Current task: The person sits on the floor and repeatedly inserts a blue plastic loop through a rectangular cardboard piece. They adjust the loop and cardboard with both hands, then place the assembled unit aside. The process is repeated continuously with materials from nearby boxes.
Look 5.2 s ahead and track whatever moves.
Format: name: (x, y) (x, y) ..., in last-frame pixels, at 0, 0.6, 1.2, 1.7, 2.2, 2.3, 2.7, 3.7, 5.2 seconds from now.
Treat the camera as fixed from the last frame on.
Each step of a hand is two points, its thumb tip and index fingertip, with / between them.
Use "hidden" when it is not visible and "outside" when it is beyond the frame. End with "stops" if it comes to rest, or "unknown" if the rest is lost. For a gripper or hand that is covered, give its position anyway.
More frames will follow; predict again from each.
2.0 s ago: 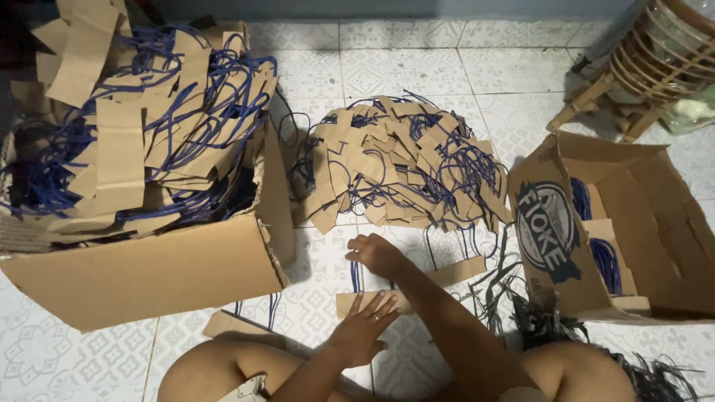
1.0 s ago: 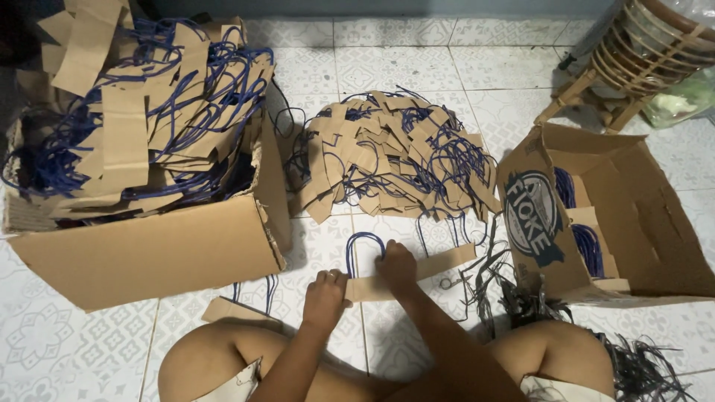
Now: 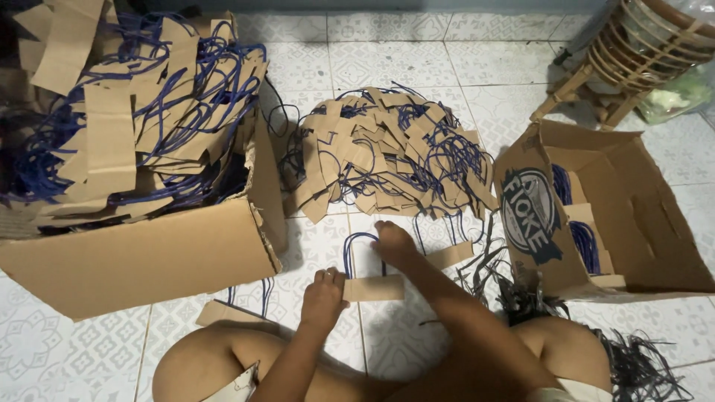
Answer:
cardboard strip with blue loop: (445, 257) (445, 257) (445, 257) (445, 257) (445, 257) (445, 257) (445, 257) (445, 262) (371, 281)
left hand: (347, 305)/(341, 279) (342, 296)/(336, 268) (343, 303)/(323, 267) (337, 298)/(323, 267) (339, 293)/(338, 264) (338, 293)/(337, 268) (339, 295)/(337, 272) (342, 300)/(338, 269) (342, 281)/(343, 265)
right hand: (372, 243)/(377, 230) (396, 291)/(391, 267) (399, 270)/(404, 257) (396, 279)/(396, 269) (394, 291)/(391, 271) (392, 291)/(389, 268) (391, 293)/(388, 273) (433, 250)/(431, 245) (398, 278)/(387, 253)

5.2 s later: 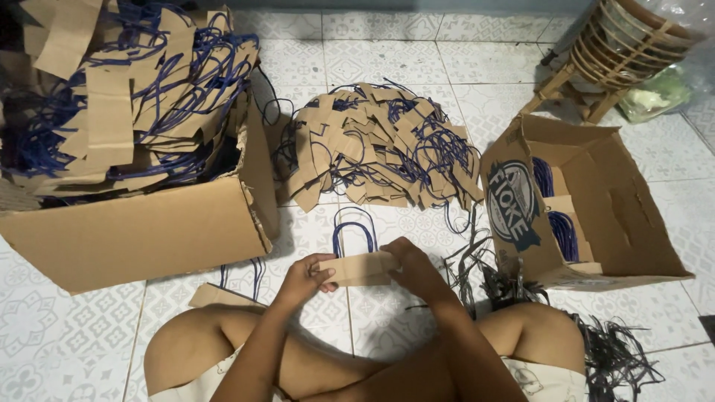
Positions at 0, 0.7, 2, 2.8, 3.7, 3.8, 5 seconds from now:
cardboard strip with blue loop: hidden hidden (423, 203) (367, 270) (356, 273) stops
left hand: (333, 273)/(334, 259) (332, 289)/(331, 263) (328, 270)/(330, 251) (338, 259)/(333, 234) (330, 271)/(332, 257) (332, 275)/(332, 255) (329, 286)/(330, 262)
right hand: (388, 272)/(378, 247) (378, 285)/(376, 267) (412, 221)/(419, 208) (412, 234)/(409, 228) (376, 284)/(376, 263) (374, 287)/(376, 264) (382, 271)/(386, 261)

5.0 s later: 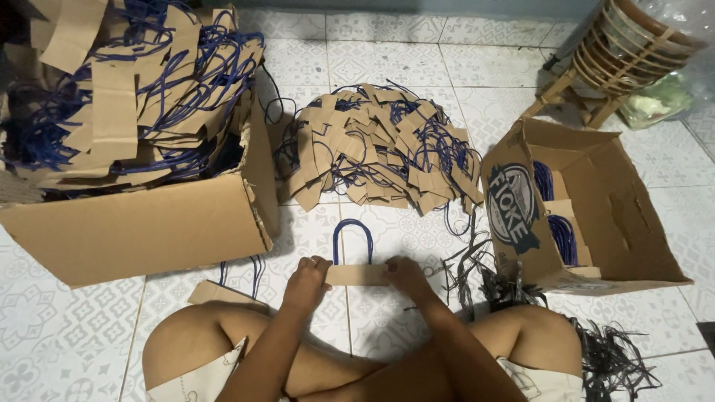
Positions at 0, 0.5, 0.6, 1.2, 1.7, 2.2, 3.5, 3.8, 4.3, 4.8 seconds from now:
stack of cardboard strips with blue loops: (355, 275) (355, 280) (356, 283) (359, 284) (359, 284) (356, 284) (357, 294) (360, 287) stops
cardboard strip with blue loop: (431, 201) (434, 204) (435, 200) (449, 189) (381, 255) (358, 277) hidden hidden hidden hidden
cardboard strip with blue loop: hidden hidden hidden (399, 202) (399, 202) (399, 202) (397, 213) (383, 214) (356, 279) (363, 290)
left hand: (328, 288)/(329, 264) (343, 276)/(331, 253) (341, 272)/(332, 253) (344, 267)/(347, 251) (351, 282)/(328, 236) (337, 292)/(340, 261) (339, 280)/(331, 259) (335, 270)/(335, 254) (339, 266)/(333, 255) (347, 276)/(344, 267)
right hand: (381, 273)/(385, 263) (428, 214)/(425, 213) (426, 207)/(432, 200) (430, 189)/(439, 170) (410, 254)/(415, 230) (376, 289)/(382, 264) (425, 233)/(417, 216) (391, 245)/(404, 220) (382, 280)/(372, 263) (383, 255)/(382, 253)

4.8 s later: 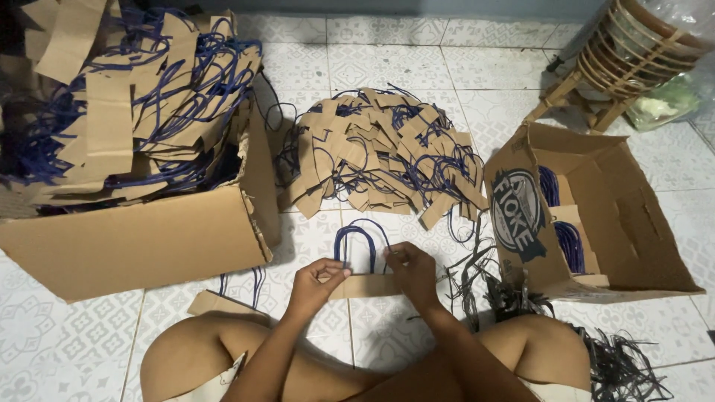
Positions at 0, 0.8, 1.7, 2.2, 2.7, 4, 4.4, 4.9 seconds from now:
cardboard strip with blue loop: (364, 287) (367, 294) (364, 309) (361, 307) (360, 315) (345, 273) (349, 280) (351, 282)
left hand: (349, 273)/(345, 264) (355, 283)/(352, 272) (355, 280)/(355, 278) (346, 274)/(348, 277) (351, 281)/(352, 283) (325, 269)/(319, 259) (330, 294)/(327, 266) (326, 297)/(324, 271)
right hand: (384, 252)/(384, 250) (391, 249)/(391, 245) (382, 245)/(382, 245) (379, 250)/(380, 244) (377, 252)/(378, 249) (358, 288)/(367, 262) (376, 296)/(376, 271) (375, 295)/(375, 276)

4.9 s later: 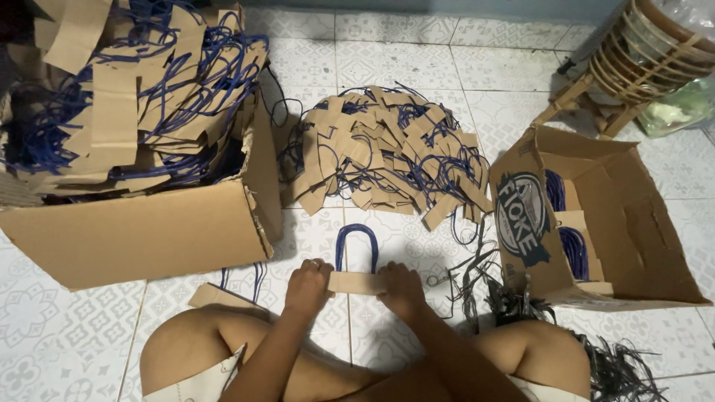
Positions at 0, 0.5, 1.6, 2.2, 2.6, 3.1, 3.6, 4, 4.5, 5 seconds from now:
stack of cardboard strips with blue loops: (356, 283) (356, 283) (363, 299) (363, 300) (364, 298) (365, 298) (365, 299) (365, 294) stops
left hand: (330, 295)/(329, 269) (338, 299)/(332, 260) (356, 313)/(367, 286) (357, 315)/(367, 287) (358, 315)/(367, 286) (358, 314)/(369, 286) (359, 313)/(370, 286) (359, 307)/(370, 279) (358, 301)/(367, 276) (357, 301)/(368, 277)
right hand: (380, 295)/(380, 277) (366, 294)/(380, 270) (347, 243)/(350, 253) (344, 252)/(348, 264) (340, 263)/(343, 269) (359, 238)/(356, 241) (374, 239)/(373, 240) (378, 236)/(386, 240) (381, 260)/(382, 259) (383, 265)/(384, 267)

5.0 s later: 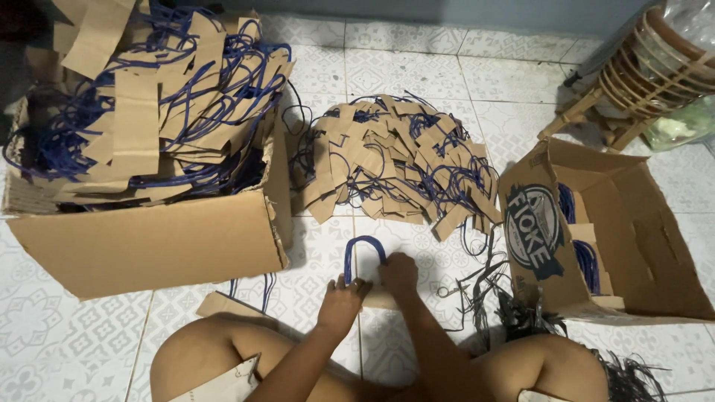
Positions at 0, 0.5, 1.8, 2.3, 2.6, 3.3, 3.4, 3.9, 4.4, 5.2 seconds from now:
cardboard strip with blue loop: (451, 220) (451, 220) (448, 226) (388, 266) (378, 273) (363, 284) (362, 285) hidden hidden hidden
left hand: (358, 305)/(369, 282) (360, 306)/(369, 279) (357, 282)/(355, 264) (342, 265)/(346, 259) (338, 262)/(342, 254) (335, 294)/(333, 272) (334, 291)/(334, 272) (376, 319)/(383, 286) (375, 333)/(384, 295) (376, 335)/(385, 297)
right hand: (385, 270)/(385, 272) (388, 286)/(395, 267) (430, 234)/(419, 234) (370, 260)/(372, 266) (390, 285)/(395, 254) (383, 295)/(382, 277) (383, 296)/(383, 277) (378, 249)/(381, 242) (361, 234)/(365, 241) (365, 236)/(360, 240)

